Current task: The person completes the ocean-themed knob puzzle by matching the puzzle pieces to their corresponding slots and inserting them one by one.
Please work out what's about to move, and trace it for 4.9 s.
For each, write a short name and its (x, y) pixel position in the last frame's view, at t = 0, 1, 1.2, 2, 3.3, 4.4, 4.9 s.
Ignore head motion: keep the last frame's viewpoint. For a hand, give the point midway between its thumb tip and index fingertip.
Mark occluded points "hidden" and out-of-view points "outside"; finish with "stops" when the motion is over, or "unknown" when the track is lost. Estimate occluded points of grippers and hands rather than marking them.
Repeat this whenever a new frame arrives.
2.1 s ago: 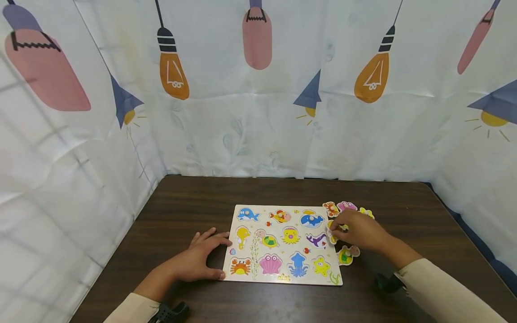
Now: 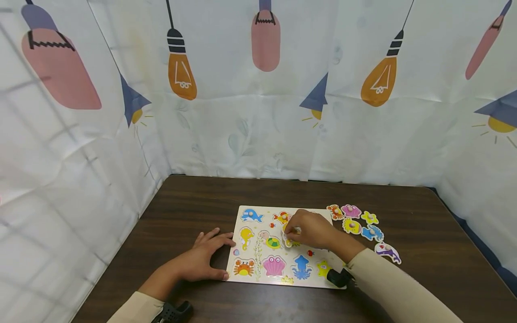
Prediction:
yellow seahorse puzzle piece: (287, 236) (272, 237) (268, 237) (259, 239) (245, 241) (246, 236) (246, 236)
right hand: (279, 241) (263, 240) (260, 240) (248, 241) (234, 242) (255, 246) (278, 246)

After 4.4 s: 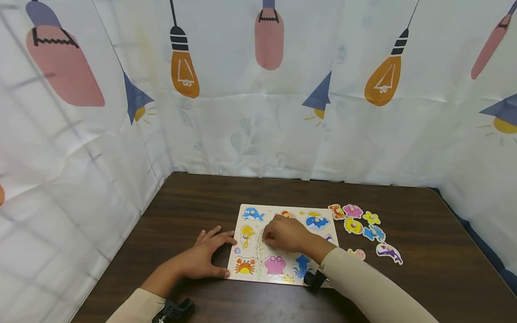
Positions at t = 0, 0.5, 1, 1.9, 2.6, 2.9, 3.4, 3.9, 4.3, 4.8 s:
green turtle puzzle piece: (355, 255) (355, 255) (355, 255) (355, 255) (352, 259) (355, 256) (352, 249) (339, 245) (326, 244) (315, 242)
right hand: (256, 245) (279, 245) (301, 243) (332, 250) (343, 260) (346, 260) (347, 255) (332, 249) (320, 248) (308, 247)

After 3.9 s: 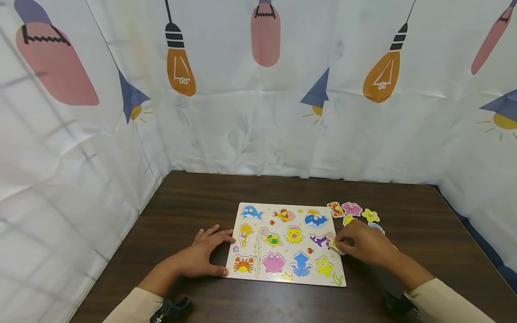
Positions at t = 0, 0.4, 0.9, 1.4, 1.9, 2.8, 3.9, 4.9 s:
green turtle puzzle piece: (337, 244) (324, 243) (313, 240) (302, 240) (293, 239) (280, 238) (271, 238) (271, 237)
right hand: (331, 248) (319, 247) (306, 246) (296, 245) (286, 244) (272, 243) (260, 243) (285, 242)

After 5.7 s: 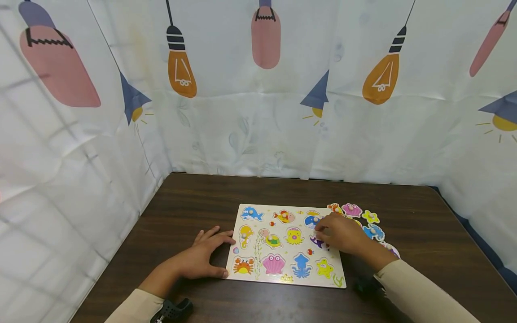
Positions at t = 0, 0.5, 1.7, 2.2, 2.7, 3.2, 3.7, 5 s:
round yellow sea creature puzzle piece: (355, 223) hidden (350, 225) (348, 229) (339, 228) (328, 231) (317, 233) (294, 236)
right hand: (309, 238) (325, 233) (346, 229) (344, 231) (335, 233) (321, 235) (310, 237) (287, 240)

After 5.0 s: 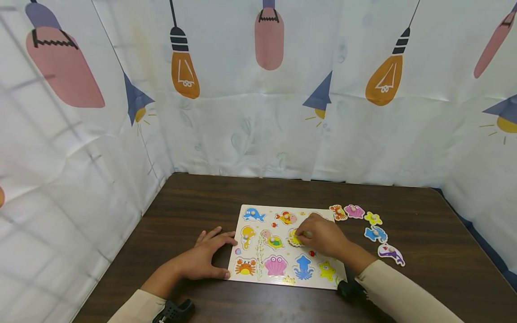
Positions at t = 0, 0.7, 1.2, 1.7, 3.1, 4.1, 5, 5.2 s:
purple whale puzzle piece: (391, 253) (391, 253) (391, 253) (391, 253) (388, 251) (388, 258) (377, 250) (376, 250)
right hand: (289, 241) (287, 241) (296, 242) (315, 243) (374, 251) (381, 257) (375, 256) (373, 256)

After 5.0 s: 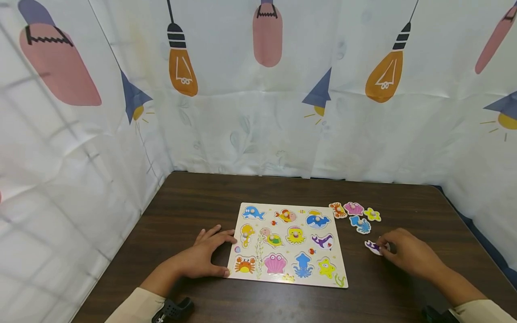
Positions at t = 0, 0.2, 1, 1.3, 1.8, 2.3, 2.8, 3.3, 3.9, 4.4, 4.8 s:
purple whale puzzle piece: (376, 249) (375, 248) (351, 246) (345, 245) (337, 244) (329, 243) (322, 242) stops
right hand: (374, 253) (372, 254) (348, 254) (342, 252) (334, 252) (326, 252) (318, 250) (316, 249) (318, 250) (331, 239) (335, 223)

